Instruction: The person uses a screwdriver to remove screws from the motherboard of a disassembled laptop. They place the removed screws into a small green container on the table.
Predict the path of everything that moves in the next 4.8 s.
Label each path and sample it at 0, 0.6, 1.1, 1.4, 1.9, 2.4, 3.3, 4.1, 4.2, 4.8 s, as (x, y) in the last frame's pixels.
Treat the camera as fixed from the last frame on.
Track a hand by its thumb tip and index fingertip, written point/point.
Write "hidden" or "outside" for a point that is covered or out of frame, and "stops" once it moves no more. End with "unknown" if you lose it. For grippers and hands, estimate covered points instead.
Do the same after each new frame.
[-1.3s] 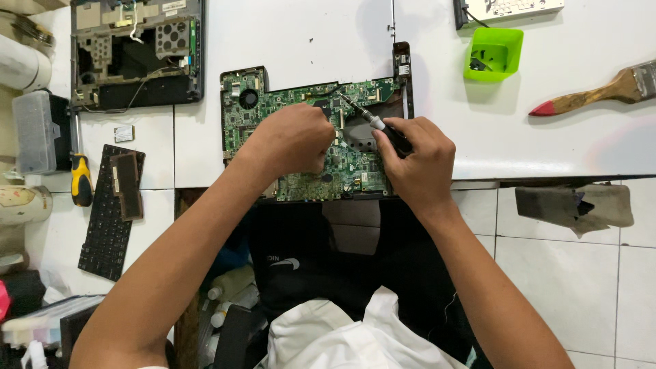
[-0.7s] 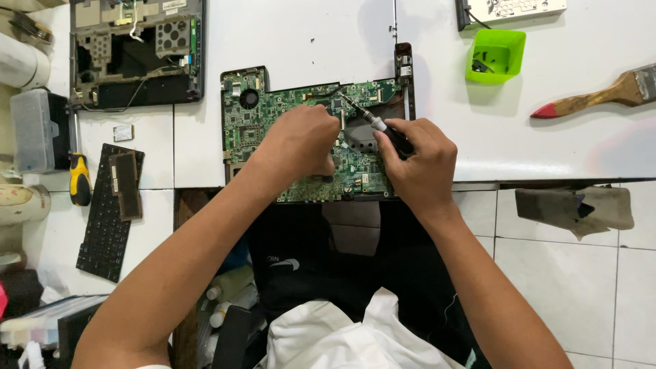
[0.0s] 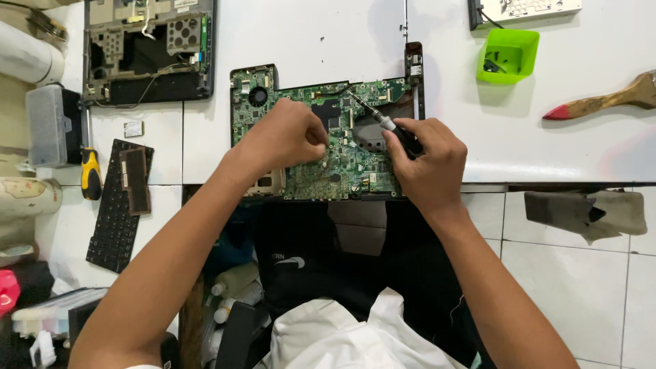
black and silver precision screwdriver: (386, 122) (404, 115) (408, 113) (406, 114) (375, 152) (356, 157) (324, 142) (337, 139) (323, 141) (332, 138)
left hand: (326, 149)/(325, 141) (317, 148)/(320, 152) (326, 150)/(313, 157) (335, 154)/(313, 154) (324, 164)/(326, 140) (300, 138)/(318, 127) (299, 140)/(318, 133) (302, 140)/(316, 133) (303, 140)/(317, 133) (309, 141)/(317, 132)
right hand: (386, 129)/(395, 121) (405, 124)/(413, 116) (409, 123)/(417, 117) (408, 122)/(416, 116) (386, 162)/(381, 151) (365, 165)/(357, 156) (321, 142)/(347, 139) (329, 131)/(354, 124) (333, 143)/(320, 135) (344, 146)/(326, 126)

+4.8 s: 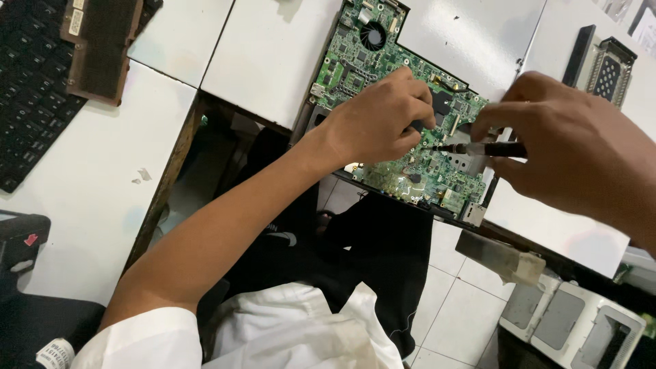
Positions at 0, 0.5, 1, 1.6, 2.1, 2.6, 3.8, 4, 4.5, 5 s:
black and silver precision screwdriver: (478, 150) (479, 148) (542, 123) (502, 132) (506, 135) (510, 135) stops
left hand: (419, 129)/(430, 123) (418, 127)/(430, 124) (424, 148)/(414, 153) (420, 146)/(432, 130) (422, 143)/(436, 125) (439, 153)/(429, 128) (425, 146)/(430, 127) (418, 150)/(419, 131) (417, 153)/(412, 134) (433, 143)/(418, 123)
right hand: (493, 166)/(476, 132) (486, 156)/(478, 139) (537, 135)/(553, 126) (495, 143)/(512, 140) (499, 143)/(514, 143) (502, 145)/(512, 149) (503, 142)/(516, 144) (499, 144)/(514, 145) (500, 145)/(516, 145) (506, 149)/(516, 147)

